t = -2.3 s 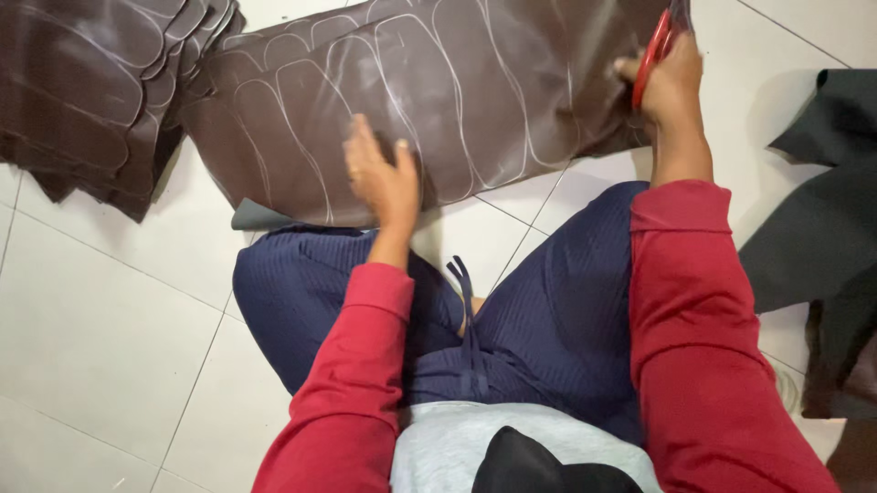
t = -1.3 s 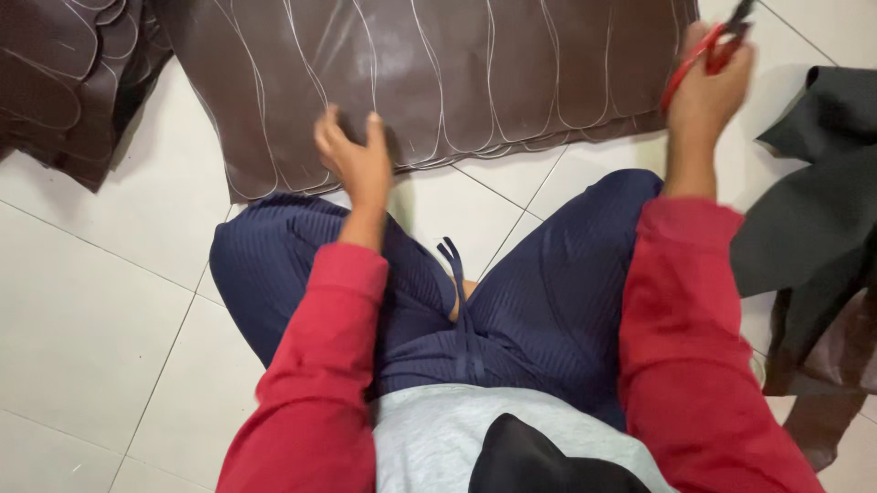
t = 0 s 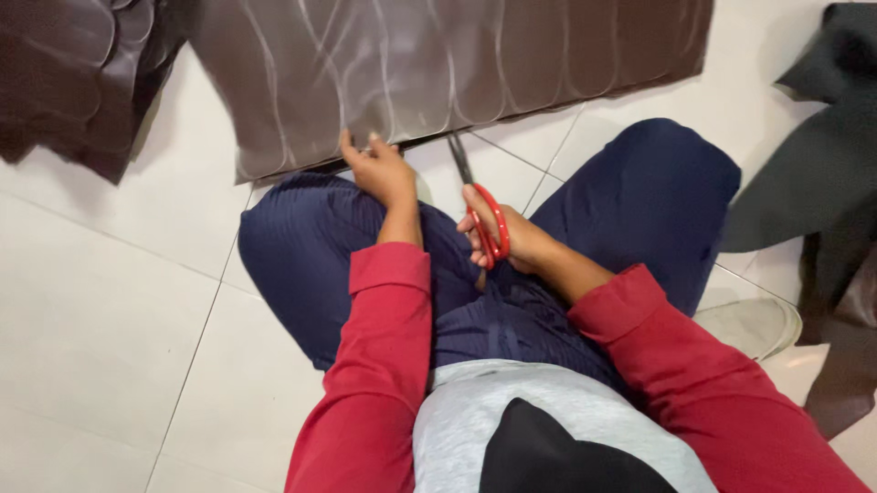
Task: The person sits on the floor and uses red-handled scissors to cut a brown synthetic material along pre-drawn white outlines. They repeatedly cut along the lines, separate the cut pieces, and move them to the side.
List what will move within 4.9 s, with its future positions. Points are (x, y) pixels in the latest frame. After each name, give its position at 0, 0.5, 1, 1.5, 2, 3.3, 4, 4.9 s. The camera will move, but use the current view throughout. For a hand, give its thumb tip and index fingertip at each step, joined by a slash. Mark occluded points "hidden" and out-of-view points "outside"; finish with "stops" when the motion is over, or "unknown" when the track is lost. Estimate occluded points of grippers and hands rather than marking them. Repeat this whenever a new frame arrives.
red-handled scissors: (477, 203) (461, 219) (454, 216) (474, 182) (481, 187) (477, 178) (478, 177) (479, 150)
brown sheet with white outlines: (445, 62) (440, 67) (439, 75) (450, 65) (452, 75) (453, 99) (451, 92) (452, 91)
left hand: (374, 136)/(347, 132) (368, 140)/(358, 117) (365, 146)/(341, 124) (437, 124)/(432, 107) (457, 133)/(453, 116) (458, 149)/(444, 126) (450, 148)/(441, 125) (446, 150)/(437, 128)
right hand: (471, 188)/(464, 231) (456, 205)/(449, 253) (449, 205)/(440, 245) (470, 170)/(459, 212) (482, 181)/(462, 219) (475, 163)/(461, 214) (473, 164)/(463, 206) (478, 128)/(469, 179)

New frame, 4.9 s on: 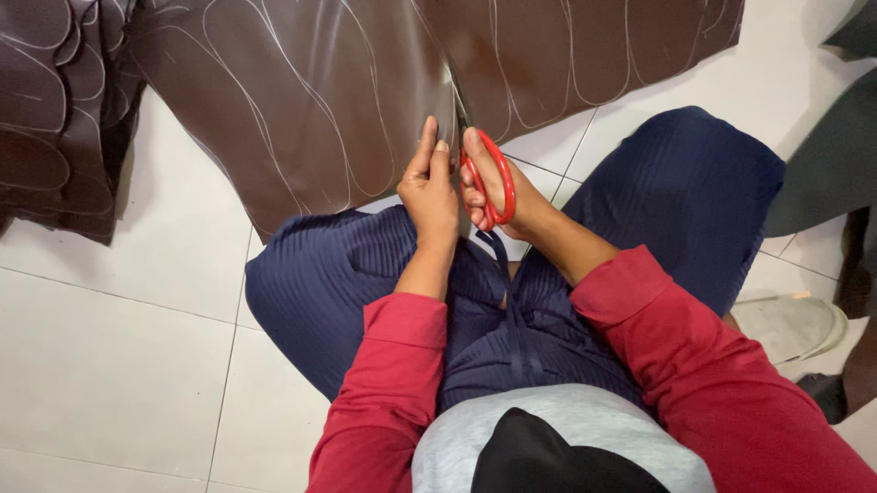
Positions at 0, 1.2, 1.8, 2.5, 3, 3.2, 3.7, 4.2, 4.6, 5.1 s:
red-handled scissors: (477, 151) (483, 84) (493, 76) (480, 40) (481, 40) (482, 40) (473, 13) (471, 16) (468, 17) outside
brown sheet with white outlines: (441, 79) (441, 58) (443, 53) (449, 34) (450, 31) (451, 31) (447, 30) (444, 29) (441, 30) (438, 24)
left hand: (441, 146)/(429, 122) (444, 135)/(421, 103) (440, 124)/(423, 99) (452, 117)/(427, 90) (453, 119)/(430, 89) (456, 118)/(432, 89) (459, 116)/(436, 87) stops
right hand: (474, 129)/(469, 181) (478, 70)/(487, 126) (480, 68)/(504, 120) (470, 24)/(489, 85) (467, 25)/(486, 86) (467, 28)/(486, 90) outside/(477, 60) outside/(476, 66) (454, 1)/(469, 69) outside/(461, 34)

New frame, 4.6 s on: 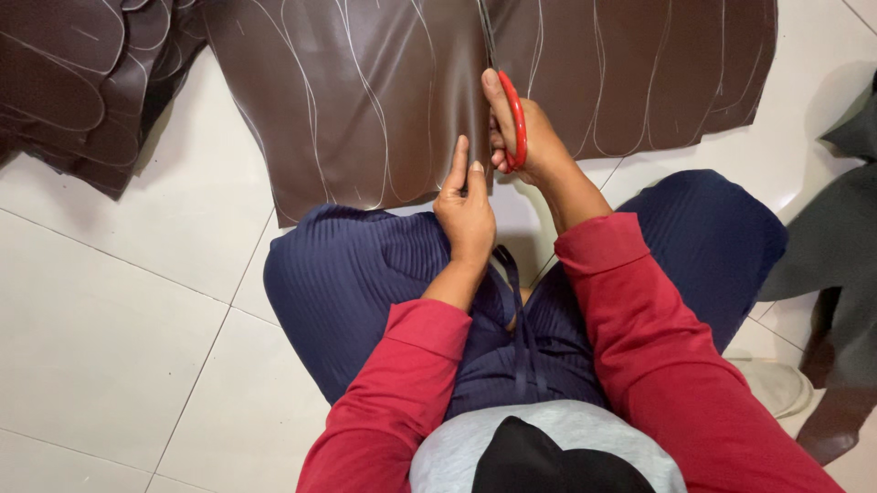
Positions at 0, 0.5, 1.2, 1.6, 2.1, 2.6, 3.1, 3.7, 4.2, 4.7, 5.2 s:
red-handled scissors: (502, 85) (502, 58) (514, 27) (501, 35) (531, 31) (698, 41) (722, 28) (772, 5) (778, 17) outside (549, 185)
brown sheet with white outlines: (474, 89) (472, 81) (483, 55) (503, 39) (609, 42) (695, 22) (688, 14) (674, 1) outside outside (120, 52)
left hand: (478, 166)/(461, 137) (479, 166)/(463, 138) (484, 167)/(467, 137) (475, 164)/(459, 137) (484, 160)/(488, 131) (456, 74)/(430, 67) (469, 109)/(446, 92) (485, 76)/(449, 62) outside outside (464, 136)/(442, 129)
right hand: (492, 71)/(494, 127) (490, 36)/(492, 97) outside/(503, 63) (470, 20)/(496, 62) (501, 56)/(530, 37) (684, 60)/(704, 45) (704, 46)/(726, 33) (727, 17)/(758, 11) (745, 10)/(772, 5) (705, 20)/(730, 19) (554, 173)/(525, 206)

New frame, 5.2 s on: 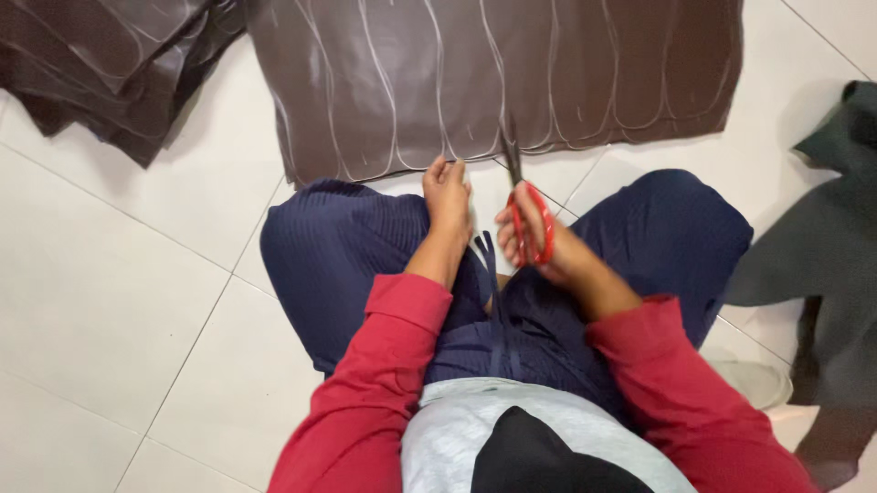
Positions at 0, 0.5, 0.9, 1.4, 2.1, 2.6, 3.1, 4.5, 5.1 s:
red-handled scissors: (522, 199) (490, 236) (471, 233) (474, 233) (484, 218) (482, 212) (484, 208) (485, 192) (491, 167)
brown sheet with white outlines: (500, 71) (492, 81) (491, 75) (479, 91) (479, 108) stops
left hand: (453, 156)/(435, 150) (418, 149)/(405, 141) (399, 142)/(389, 129) (420, 142)/(414, 129) (458, 156)/(452, 139) (466, 156)/(456, 138) (469, 156)/(464, 135) stops
right hand: (525, 187)/(501, 219) (490, 224)/(469, 256) (469, 224)/(451, 255) (469, 221)/(463, 257) (480, 207)/(462, 241) (475, 204)/(468, 240) (477, 196)/(469, 230) (481, 175)/(471, 211) (491, 147)/(481, 190)

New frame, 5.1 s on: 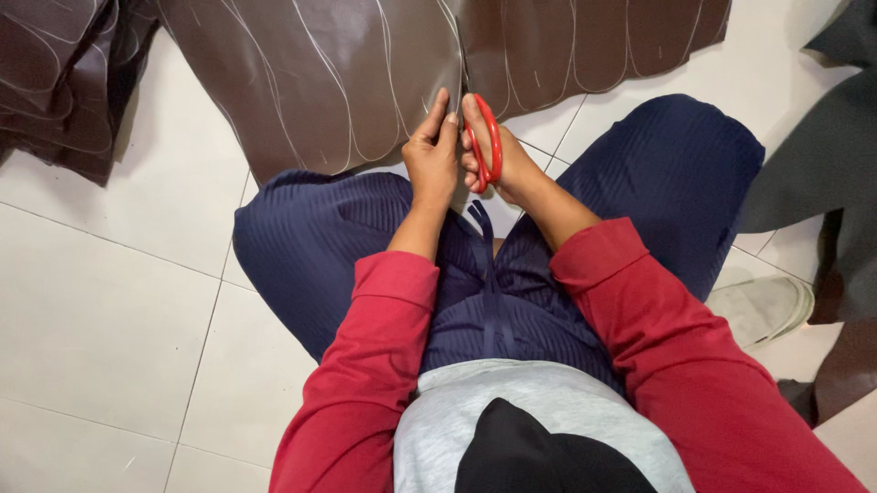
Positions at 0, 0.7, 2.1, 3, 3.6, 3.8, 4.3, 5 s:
red-handled scissors: (477, 120) (494, 107) (481, 52) (478, 50) (469, 26) (470, 27) (468, 28) outside
brown sheet with white outlines: (452, 60) (450, 58) (451, 38) (452, 38) (449, 32) (451, 32) (450, 32) (443, 27)
right hand: (473, 97)/(470, 147) (484, 94)/(490, 141) (472, 31)/(485, 89) (466, 35)/(478, 92) (458, 10)/(472, 70) (458, 11)/(470, 71) (455, 13)/(467, 70) outside/(459, 35)

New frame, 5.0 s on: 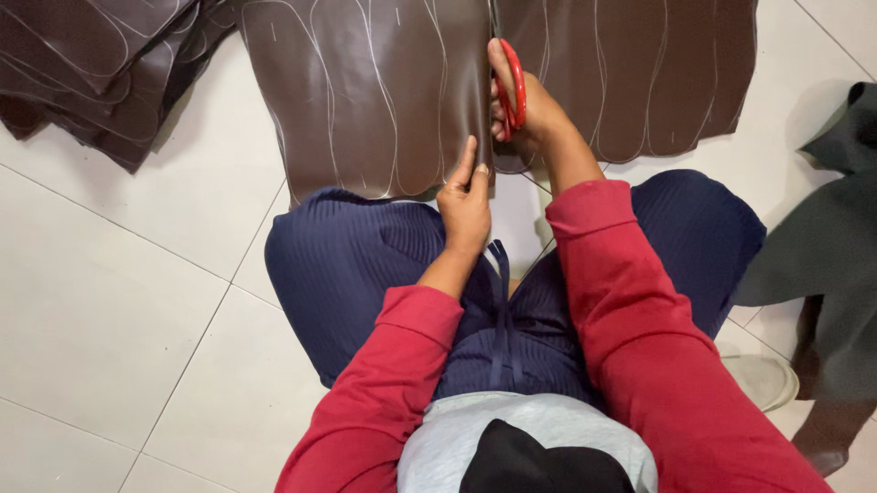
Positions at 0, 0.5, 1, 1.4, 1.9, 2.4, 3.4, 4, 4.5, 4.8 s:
red-handled scissors: (504, 66) (509, 54) (478, 92) (501, 61) (712, 62) (694, 61) (738, 41) (567, 106) (575, 157) (541, 228)
brown sheet with white outlines: (482, 85) (484, 80) (480, 77) (488, 74) (579, 65) (581, 63) outside (112, 43) stops
brown sheet with white outlines: hidden hidden hidden hidden (355, 61) (355, 61) (355, 61) (355, 61) (517, 56) (513, 68)
left hand: (485, 168)/(472, 139) (487, 169)/(475, 142) (471, 166)/(457, 138) (475, 167)/(469, 139) (471, 109)/(440, 86) (478, 86)/(439, 73) outside (319, 121)/(269, 118) (424, 141)/(392, 139) (426, 122)/(411, 107)
right hand: (495, 42)/(496, 95) (497, 27)/(499, 83) (466, 86)/(493, 103) (479, 90)/(504, 71) (682, 82)/(713, 61) (667, 79)/(699, 71) (702, 53)/(727, 54) (579, 143)/(596, 88) (555, 156)/(563, 163) (538, 233)/(518, 244)

